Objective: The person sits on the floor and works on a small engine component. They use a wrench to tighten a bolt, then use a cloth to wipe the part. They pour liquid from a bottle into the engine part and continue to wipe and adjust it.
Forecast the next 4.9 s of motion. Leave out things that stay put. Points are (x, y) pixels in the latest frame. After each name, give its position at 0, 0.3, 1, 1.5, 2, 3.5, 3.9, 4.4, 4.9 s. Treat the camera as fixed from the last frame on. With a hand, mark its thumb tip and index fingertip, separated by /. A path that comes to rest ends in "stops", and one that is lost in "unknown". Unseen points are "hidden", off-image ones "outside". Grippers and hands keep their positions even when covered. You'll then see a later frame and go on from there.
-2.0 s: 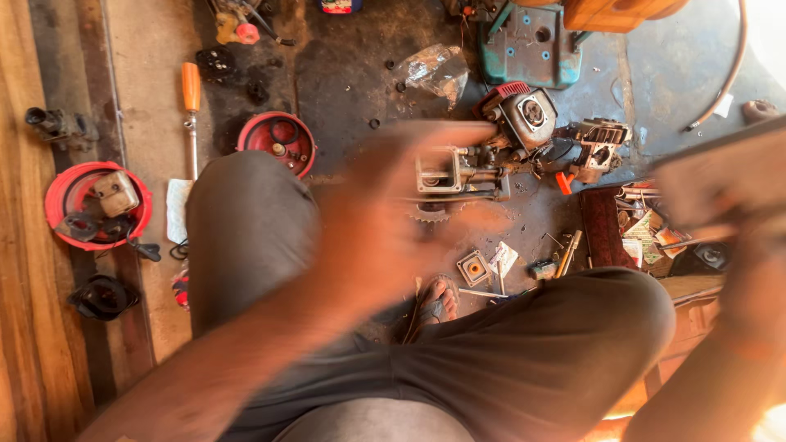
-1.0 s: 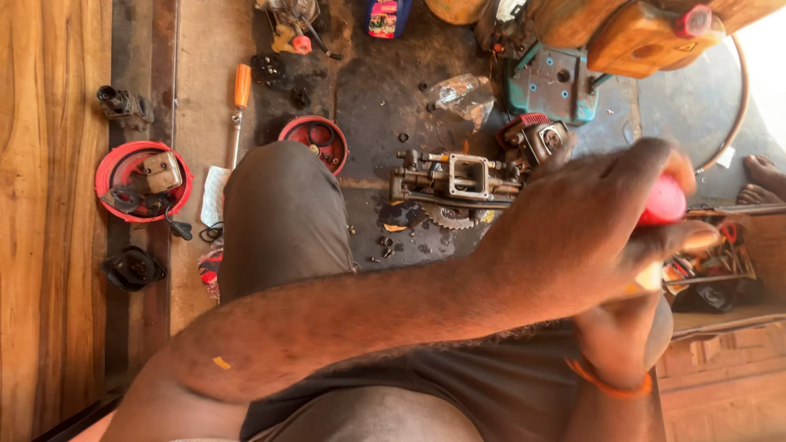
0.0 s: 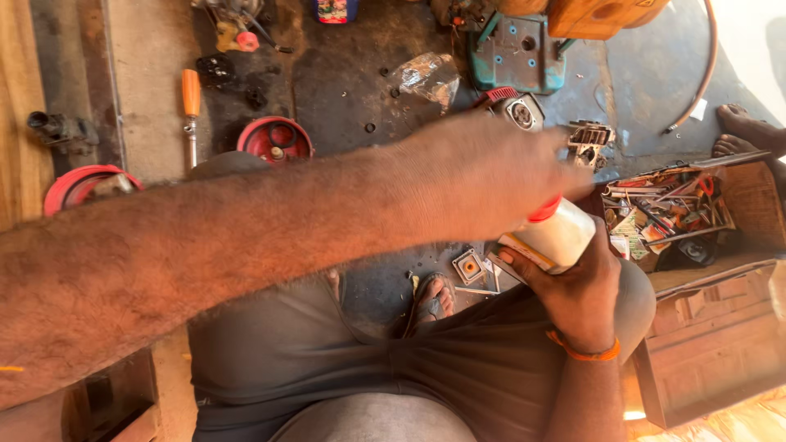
grey oil bottle with label: (550, 236) (551, 233) (600, 240) (609, 233) (612, 227) (525, 176) stops
small red bottle cap: (545, 206) (539, 179) (360, 71) (328, 140) stops
metal engine housing with toothed gear: (418, 151) (418, 151) (418, 151) (418, 151) (418, 151) (437, 172) (436, 171) (438, 172) (441, 175)
left hand: (552, 239)/(547, 166) (534, 254)/(585, 156) (367, 73)/(366, 83) (334, 70)/(301, 77) (391, 190)/(376, 141) (443, 207)/(434, 140) stops
right hand: (505, 252)/(560, 216) (506, 251)/(561, 215) (558, 259)/(630, 236) (566, 250)/(636, 221) (572, 245)/(638, 214) (516, 198)/(534, 156) (521, 197)/(532, 154) (526, 197)/(532, 150) (527, 197)/(532, 152)

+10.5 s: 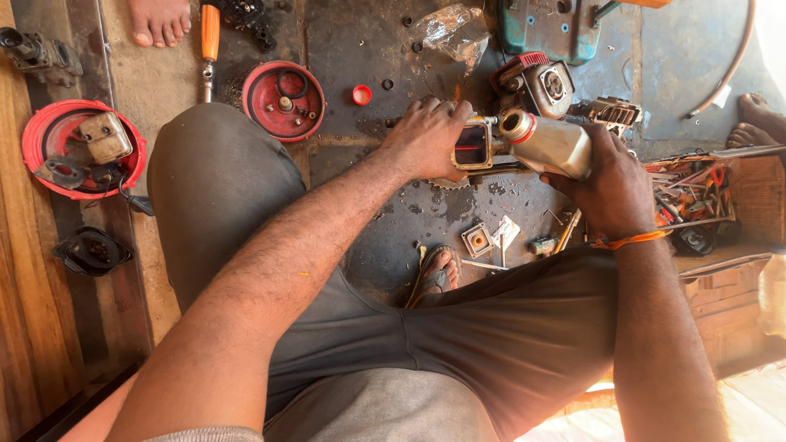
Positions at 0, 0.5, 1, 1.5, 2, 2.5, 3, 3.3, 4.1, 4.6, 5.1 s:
grey oil bottle with label: (559, 147) (587, 157) (700, 141) (686, 239) (623, 211) (596, 208) stops
metal engine housing with toothed gear: (472, 145) (469, 143) (468, 143) (442, 140) (436, 141) (455, 147) stops
square metal cover with orange plug: (476, 239) (476, 239) (476, 239) (476, 239) (476, 239) (476, 239) (478, 240) (481, 237) (695, 320) (641, 214) (497, 133)
left hand: (461, 184)/(460, 102) (458, 181)/(458, 103) (457, 178)/(455, 108) (433, 174)/(436, 108) (428, 176)/(429, 109) (444, 183)/(446, 117) (445, 182)/(445, 112) (443, 181)/(445, 113) (448, 179)/(446, 109) stops
right hand: (544, 178)/(578, 127) (552, 182)/(589, 135) (647, 164)/(712, 118) (629, 252)/(667, 249) (565, 224)/(593, 228) (546, 228)/(565, 231) (459, 256)/(486, 228) (453, 241)/(479, 225) (693, 340)/(675, 320) (702, 209)/(616, 163) (507, 123)/(501, 114)

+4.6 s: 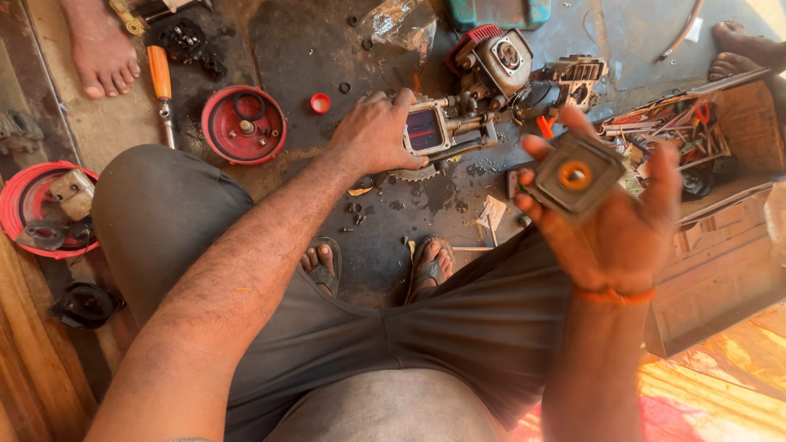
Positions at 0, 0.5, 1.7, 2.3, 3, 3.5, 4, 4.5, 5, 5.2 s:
metal engine housing with toothed gear: (426, 130) (425, 133) (429, 142) (426, 143) (422, 146) (424, 146) (424, 147) (424, 148) (433, 140) (428, 145)
square metal cover with orange plug: (575, 176) (445, 116) (426, 127) (426, 127) (424, 127) (425, 127) (426, 129) (427, 130) (427, 127) (423, 132)
right hand: (657, 155)/(567, 124) (463, 103)/(458, 95) (443, 127)/(449, 108) (435, 162)/(423, 96) (433, 164)/(419, 97) (426, 166)/(419, 91) (430, 168)/(415, 100) (431, 166)/(420, 95) outside (410, 46)/outside

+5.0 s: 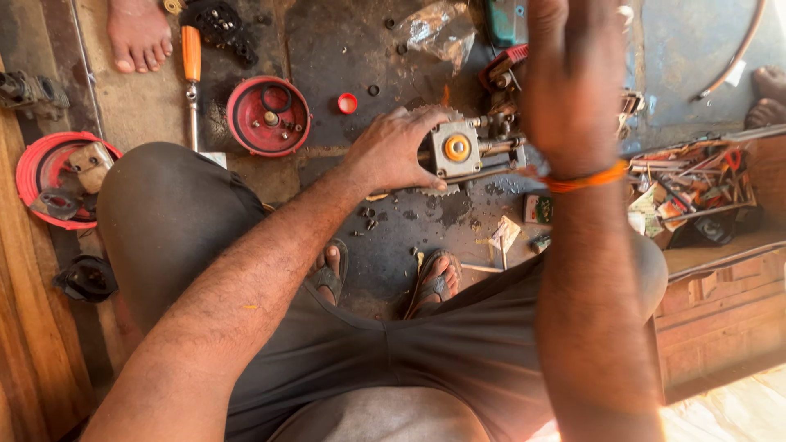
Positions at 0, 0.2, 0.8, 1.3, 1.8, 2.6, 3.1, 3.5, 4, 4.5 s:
left hand: (440, 196)/(444, 118) (442, 190)/(445, 114) (446, 192)/(439, 114) (430, 173)/(440, 118) (432, 175)/(449, 121) (448, 193)/(435, 116) (443, 189)/(440, 123) (447, 191)/(436, 141) (451, 188)/(451, 113) (454, 194)/(456, 114)
right hand: (542, 16)/outside (448, 59)/(489, 16) (437, 75)/(454, 78) (439, 78)/(453, 83) (448, 49)/(491, 23) (429, 72)/(445, 80) (440, 72)/(449, 78) (429, 96)/(427, 86) (492, 183)/(490, 189) (406, 252)/(419, 237)

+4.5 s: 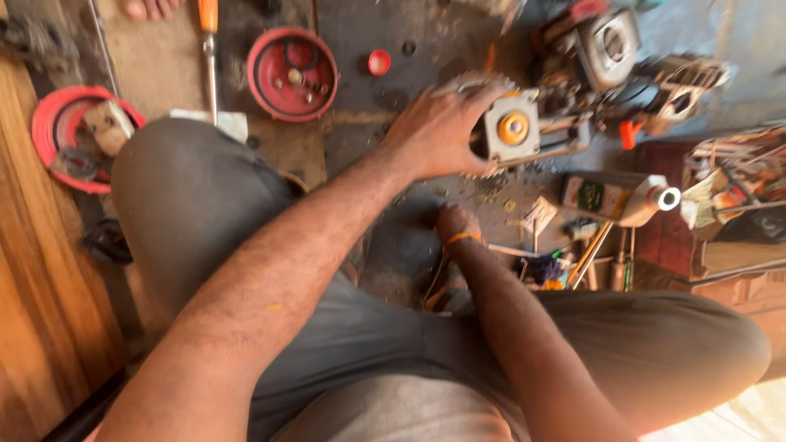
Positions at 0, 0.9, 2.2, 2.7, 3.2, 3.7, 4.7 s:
right hand: (430, 225)/(443, 210) (428, 212)/(424, 208) (403, 198)/(408, 196) (391, 195)/(407, 189) (409, 203)/(406, 200) (410, 197)/(416, 198) (341, 197)/(345, 189)

